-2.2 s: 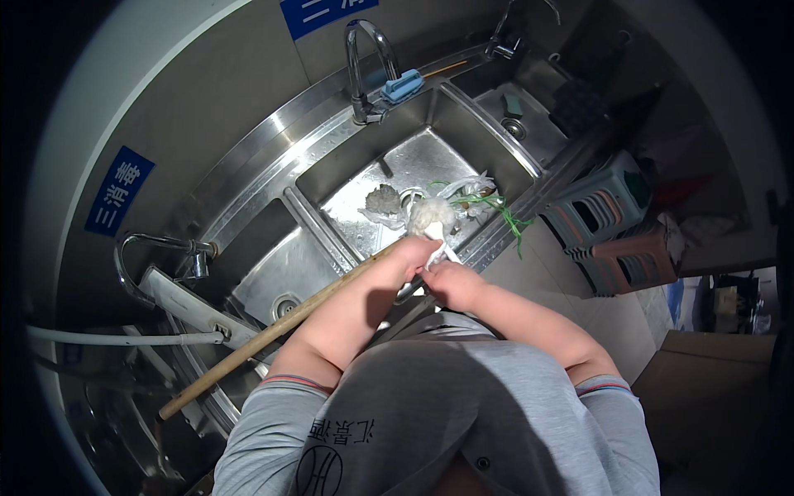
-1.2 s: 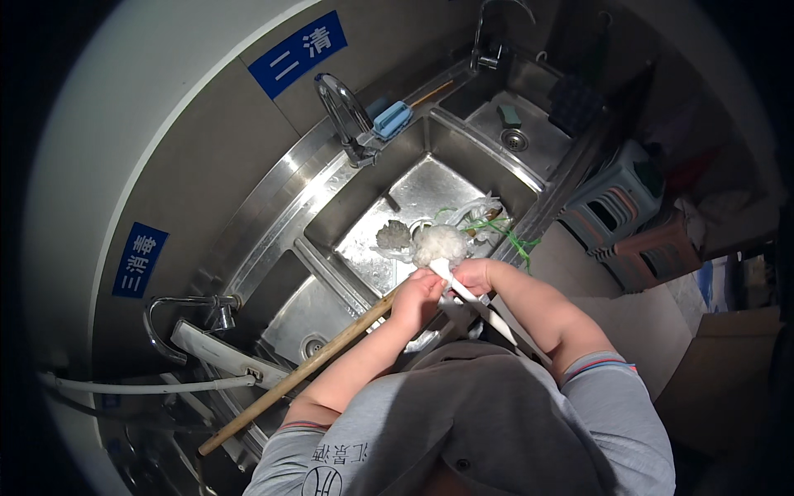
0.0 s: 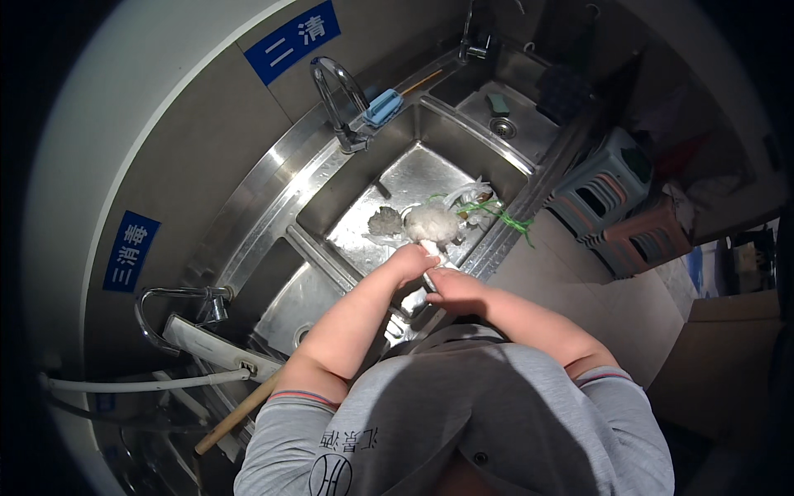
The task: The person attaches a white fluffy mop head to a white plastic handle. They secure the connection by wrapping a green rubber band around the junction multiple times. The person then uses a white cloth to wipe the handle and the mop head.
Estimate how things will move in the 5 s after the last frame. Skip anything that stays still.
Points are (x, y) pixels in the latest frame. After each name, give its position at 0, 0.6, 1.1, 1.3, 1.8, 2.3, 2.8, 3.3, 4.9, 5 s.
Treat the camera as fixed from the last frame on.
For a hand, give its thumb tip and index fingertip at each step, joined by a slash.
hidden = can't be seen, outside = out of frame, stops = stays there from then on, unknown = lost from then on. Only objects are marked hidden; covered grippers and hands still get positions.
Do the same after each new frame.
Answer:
translucent white plastic strip: (417, 298) (427, 283) (443, 253) (440, 252) (437, 265) (429, 282) (440, 261) (442, 262) (432, 268) (431, 268)
right hand: (430, 291)/(429, 277) (436, 274)/(429, 274) (450, 242)/(453, 237) (450, 244)/(456, 242) (436, 291)/(438, 291) (439, 300)/(432, 289) (457, 254)/(449, 252) (433, 257)/(433, 257) (449, 259)/(441, 254) (449, 257)/(441, 253)

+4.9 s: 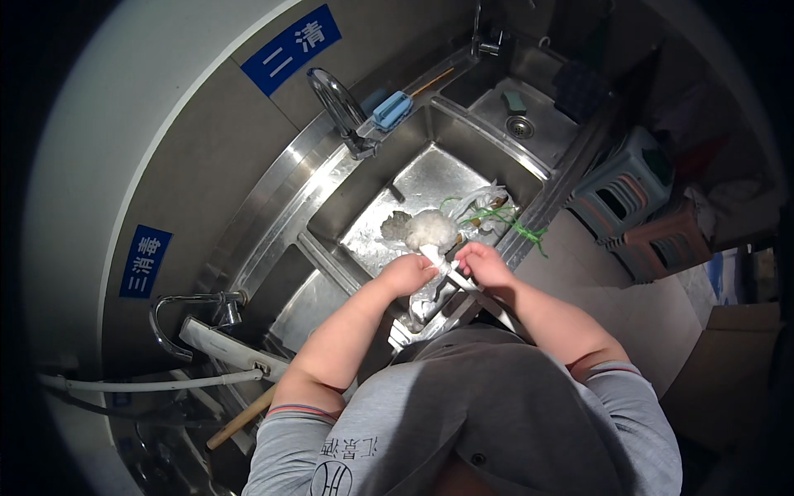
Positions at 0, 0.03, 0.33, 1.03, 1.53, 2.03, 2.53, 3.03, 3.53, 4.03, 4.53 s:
fluffy mop with white plastic handle: (433, 255) (434, 256) (433, 258) (426, 250) (433, 248) (428, 243) (465, 254) (466, 261) (461, 258) (441, 231) (434, 232)
translucent white plastic strip: (439, 277) (438, 277) (434, 288) (434, 260) (433, 254) (432, 249) (438, 254) (445, 261) (453, 269) (455, 277) (468, 272)
left hand: (436, 272)/(428, 276) (436, 273)/(429, 276) (438, 277)/(436, 275) (435, 265)/(429, 275) (438, 257)/(438, 263) (435, 253)/(432, 268) (460, 260)/(457, 268) (454, 268)/(447, 285) (449, 272)/(449, 267) (455, 260)/(444, 263) (454, 265)/(461, 244)
right hand: (457, 267)/(449, 262) (457, 265)/(450, 260) (441, 285)/(433, 287) (441, 261)/(447, 263) (431, 288)/(431, 276) (501, 321)/(506, 312) (483, 293)/(484, 286) (476, 290)/(480, 266) (472, 265)/(461, 268) (465, 265)/(464, 242) (466, 250)/(463, 243)

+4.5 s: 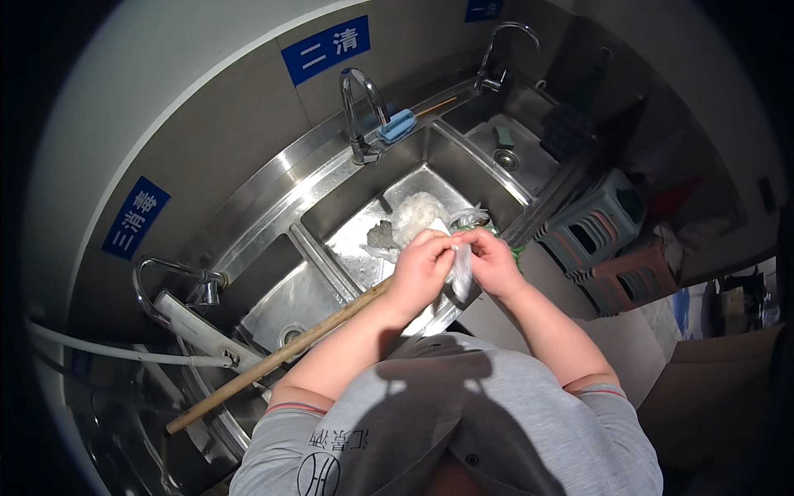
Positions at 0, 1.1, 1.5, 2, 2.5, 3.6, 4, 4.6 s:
fluffy mop with white plastic handle: (434, 228) (455, 227) (447, 231) (451, 236) (458, 236) (475, 251) (471, 251) (469, 248)
translucent white plastic strip: (460, 267) (468, 255) (462, 254) (469, 282) (465, 278) (472, 278) (469, 283) (479, 265)
left hand: (449, 258)/(459, 240) (459, 257)/(463, 249) (460, 245)/(462, 246) (461, 265)/(471, 261) (455, 261)/(467, 252) (472, 280)/(472, 275) (471, 278)/(470, 276) (476, 260)/(473, 259)
right hand: (459, 249)/(457, 242) (456, 255)/(451, 240) (476, 268)/(478, 266) (475, 254)/(467, 242) (473, 253)/(465, 250) (500, 256)/(503, 256) (498, 258)/(499, 254) (494, 263)/(495, 262)

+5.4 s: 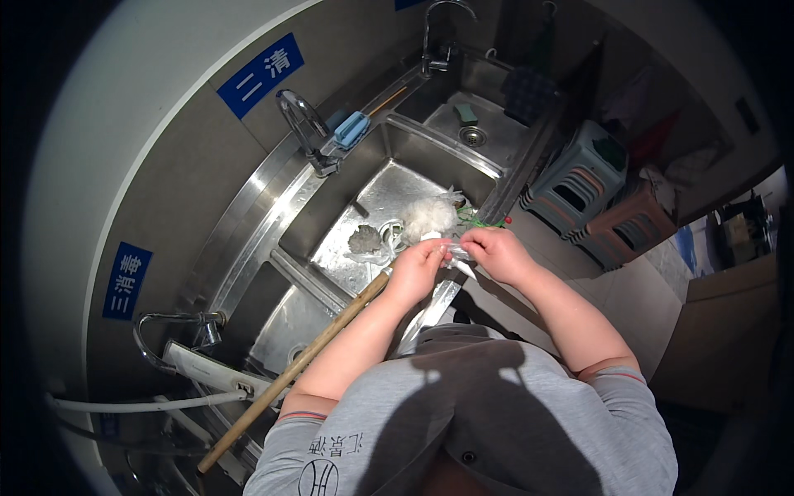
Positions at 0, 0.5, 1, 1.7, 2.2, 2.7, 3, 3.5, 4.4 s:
fluffy mop with white plastic handle: (433, 237) (432, 236) (425, 226) (436, 251) (439, 223) (435, 240) (428, 248) (432, 252) (414, 250)
translucent white plastic strip: (455, 250) (452, 255) (445, 273) (435, 252) (446, 234) (437, 246) (421, 247) (437, 269) (405, 256)
left hand: (445, 248)/(448, 246) (446, 264)/(444, 262) (442, 261)/(448, 255) (425, 245)/(428, 239) (443, 262)/(434, 261) (424, 221)/(438, 227) (415, 217)/(428, 230) (432, 246)/(451, 246) (404, 211)/(396, 189)
right hand: (465, 248)/(464, 244) (457, 258)/(448, 242) (448, 248)/(439, 240) (441, 236)/(435, 232) (454, 218)/(453, 214) (479, 254)/(480, 225) (512, 320)/(520, 313) (470, 301)/(476, 296) (454, 288)/(466, 281)

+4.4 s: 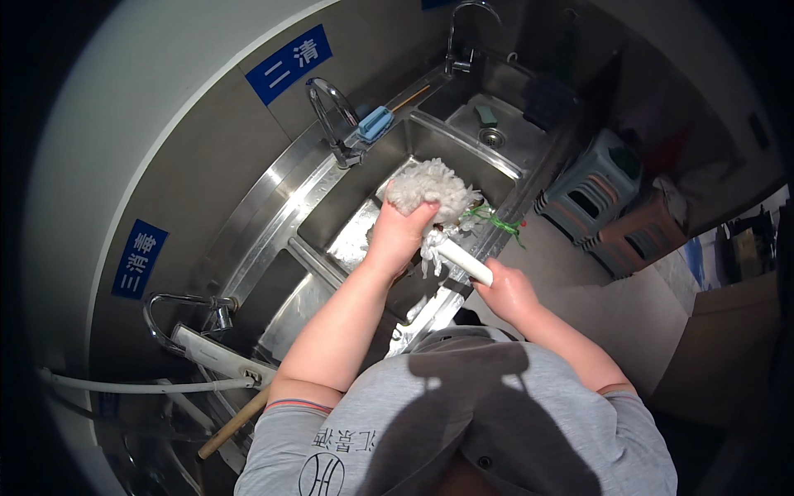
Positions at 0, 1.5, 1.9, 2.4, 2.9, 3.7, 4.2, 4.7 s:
fluffy mop with white plastic handle: (439, 242) (428, 247) (431, 256) (414, 229) (405, 235) (403, 219) (418, 230) (401, 231)
translucent white plastic strip: (431, 248) hidden hidden (407, 245) (391, 232) (384, 221) (402, 228) (383, 229)
left hand: (434, 202)/(426, 181) (403, 207)/(402, 196) (403, 216)/(402, 199) (400, 223)/(401, 208) (388, 204)/(389, 192) (357, 163)/(345, 151) (396, 173)/(388, 161) (366, 175)/(364, 158)
right hand: (475, 282)/(487, 277) (453, 280)/(465, 271) (449, 291)/(454, 284) (433, 263)/(440, 249) (507, 320)/(514, 319) (514, 331)/(521, 329) (519, 318)/(529, 318) (516, 344)/(522, 340)

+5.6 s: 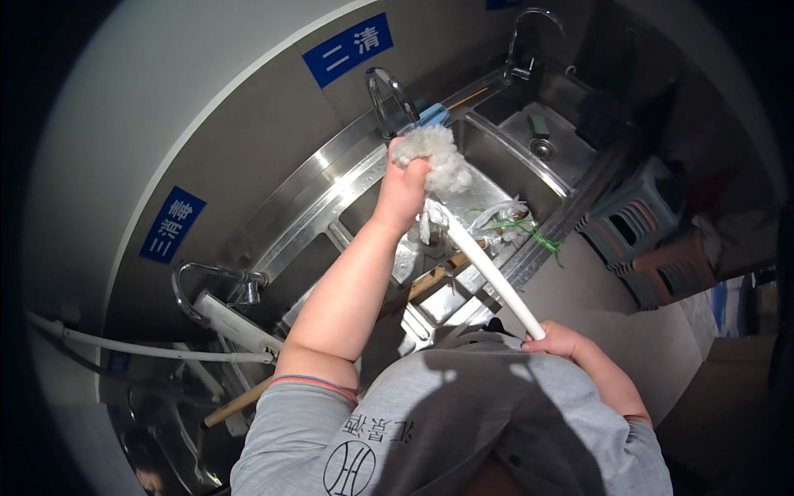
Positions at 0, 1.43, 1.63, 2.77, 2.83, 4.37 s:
fluffy mop with white plastic handle: (454, 229) (449, 226) (440, 232) (429, 251) (432, 250) (442, 255)
translucent white plastic strip: (433, 217) (427, 199) (419, 208) (414, 237) (417, 235) (431, 242)
green plastic string: (536, 234) (536, 234) (536, 234) (541, 205) (544, 203) hidden
left hand: (425, 160)/(421, 143) (475, 250)/(476, 235) (466, 248)/(466, 242) (459, 259)/(459, 262) (459, 258)/(459, 260) (449, 254)/(449, 248)
right hand: (523, 347)/(531, 345) (505, 323)/(510, 321) (512, 320)/(510, 310) (592, 204)/(593, 200) (595, 202)/(595, 197) unknown

